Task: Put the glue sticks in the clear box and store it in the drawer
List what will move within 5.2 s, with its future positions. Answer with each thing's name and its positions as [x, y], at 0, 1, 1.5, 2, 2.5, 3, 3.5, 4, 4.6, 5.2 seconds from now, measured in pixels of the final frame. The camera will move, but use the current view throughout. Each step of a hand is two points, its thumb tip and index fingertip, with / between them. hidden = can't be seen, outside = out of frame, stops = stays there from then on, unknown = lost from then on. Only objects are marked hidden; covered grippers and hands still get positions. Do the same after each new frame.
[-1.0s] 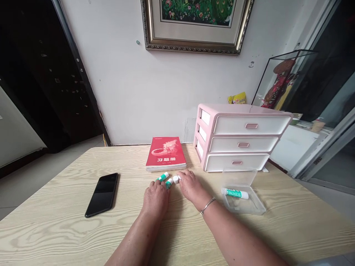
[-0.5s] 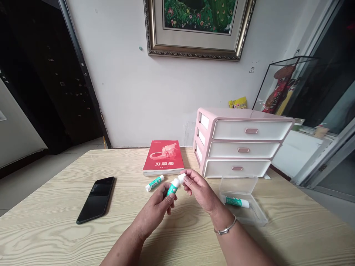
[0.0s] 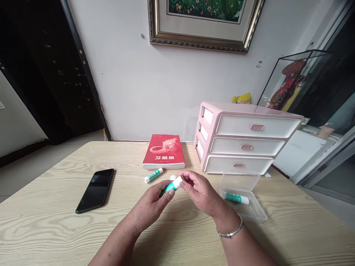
green and white glue stick: [170, 188] [172, 191] [173, 191] [157, 192] [152, 193] [177, 197] [239, 201] [235, 205] [238, 205] [238, 205]
left hand: [176, 190]/[178, 189] [177, 192]/[174, 202] [177, 196]/[178, 190] [159, 175]/[160, 196] [154, 180]/[155, 198] [174, 185]/[179, 186] [176, 187]/[179, 188] [168, 181]/[167, 186] [156, 182]/[154, 174] [158, 180]/[159, 179]
right hand: [181, 183]/[177, 177] [178, 181]/[175, 178] [177, 177]/[177, 186] [176, 179]/[173, 183] [176, 179]/[173, 184] [182, 192]/[182, 189] [249, 206]/[244, 200] [246, 204]/[238, 202] [177, 184]/[172, 179] [175, 176]/[174, 170]

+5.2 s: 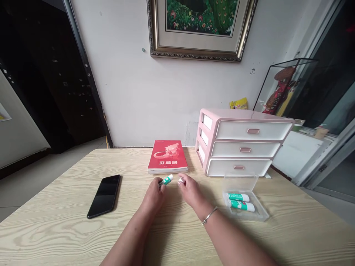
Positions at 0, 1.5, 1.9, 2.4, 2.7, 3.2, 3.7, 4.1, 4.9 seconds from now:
green and white glue stick: [165, 181] [181, 201] [183, 195] [183, 196] [172, 194] [160, 196] [176, 195] [203, 196] [244, 210]
left hand: [164, 184]/[164, 183] [181, 199]/[181, 209] [182, 199]/[184, 196] [184, 202]/[185, 196] [172, 183]/[177, 195] [161, 180]/[163, 197] [176, 182]/[176, 203] [178, 187]/[183, 187] [188, 200]/[187, 205]
right hand: [179, 180]/[178, 174] [187, 187]/[182, 185] [187, 181]/[183, 185] [187, 181]/[182, 186] [191, 175]/[183, 179] [188, 177]/[182, 183] [176, 186]/[173, 187] [216, 190]/[211, 189] [259, 212]/[246, 207]

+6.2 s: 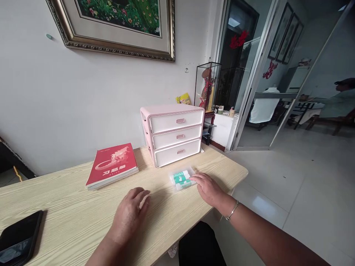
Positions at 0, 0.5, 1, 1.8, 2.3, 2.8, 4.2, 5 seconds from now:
clear plastic box with hinged lid: [184, 178] [185, 178] [184, 178] [184, 177] [179, 182] [168, 186] [173, 154] [186, 160]
white plastic drawer with pink handle: [180, 152] [180, 152] [180, 152] [180, 152] [180, 152] [180, 152] [193, 170] [194, 169]
left hand: [148, 199]/[151, 193] [180, 184]/[179, 178] [180, 187]/[180, 178] [180, 189]/[180, 178] [174, 193]/[169, 170] [162, 199]/[159, 178] [174, 161]/[168, 151] [181, 165]/[179, 160]
right hand: [201, 184]/[188, 179] [196, 177]/[190, 175] [195, 182]/[188, 177] [194, 182]/[187, 177] [192, 183]/[186, 175] unknown

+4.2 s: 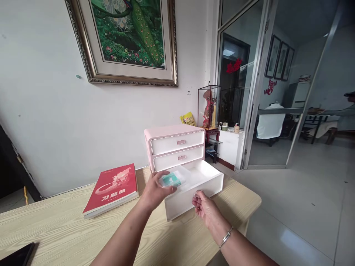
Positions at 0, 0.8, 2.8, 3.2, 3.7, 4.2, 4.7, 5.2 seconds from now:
clear plastic box with hinged lid: [174, 178] [187, 185] hidden hidden hidden hidden hidden hidden
white plastic drawer with pink handle: [196, 197] [197, 195] [181, 173] stops
left hand: [174, 187]/[168, 175] [183, 190]/[181, 185] [107, 220]/[110, 216] [58, 210]/[55, 169] [27, 228]/[21, 176] [31, 226]/[22, 176] [44, 218]/[38, 173] [51, 218]/[39, 174]
right hand: [196, 191]/[196, 196] [196, 192]/[195, 196] [137, 203]/[138, 197] [112, 186]/[117, 156] [111, 191]/[118, 154] [111, 186]/[121, 151] [109, 184]/[118, 152] [111, 181]/[119, 152]

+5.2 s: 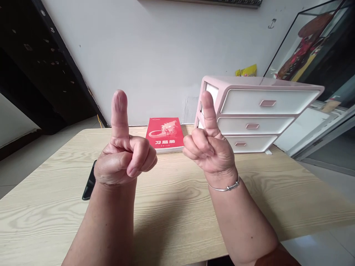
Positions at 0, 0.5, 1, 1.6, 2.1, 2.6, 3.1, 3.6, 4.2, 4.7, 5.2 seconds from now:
clear plastic box with hinged lid: hidden hidden hidden hidden hidden hidden hidden [242, 157] [238, 154] [233, 153] [240, 147]
white plastic drawer with pink handle: [241, 144] [241, 144] [241, 144] [241, 144] [241, 144] [238, 147] [246, 153] [261, 171] stops
left hand: [143, 158]/[125, 93] [144, 157]/[126, 94] [144, 157]/[130, 98] [149, 152]/[148, 117] [156, 177]/[156, 181] [162, 175]/[161, 178] stops
right hand: [200, 134]/[203, 94] [199, 136]/[202, 94] [196, 135]/[199, 96] [190, 144]/[184, 113] [223, 153]/[222, 153] [241, 141]/[235, 145] [244, 149]/[243, 155] [259, 166]/[259, 172] [239, 142]/[241, 137] [228, 146]/[231, 141] [248, 153]/[241, 135]

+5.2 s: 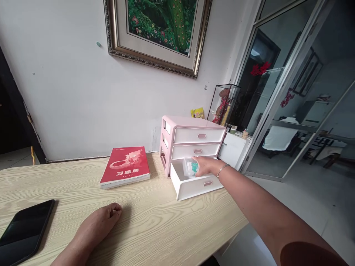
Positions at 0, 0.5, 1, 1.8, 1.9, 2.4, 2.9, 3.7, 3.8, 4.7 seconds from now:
clear plastic box with hinged lid: [192, 168] [204, 203] [209, 219] [209, 219] [209, 219] [193, 219] [180, 220] [182, 218] [181, 219] [177, 212]
white plastic drawer with pink handle: [207, 184] [207, 184] [206, 185] [194, 166] stops
left hand: [120, 210]/[121, 214] [120, 213]/[120, 215] [120, 212]/[120, 215] [119, 212]/[120, 215] [120, 212]/[120, 214] [168, 226]/[170, 205] [177, 236]/[177, 215] [175, 232]/[176, 219] [175, 234]/[175, 222] [168, 231]/[176, 218]
right hand: [197, 171]/[192, 158] [216, 218]/[200, 192] [203, 204]/[199, 189] [194, 189]/[192, 179] [205, 210]/[198, 190] [200, 237]/[192, 212] [186, 236]/[180, 211] [191, 228]/[185, 217] [192, 230]/[185, 219] [180, 224]/[177, 210]

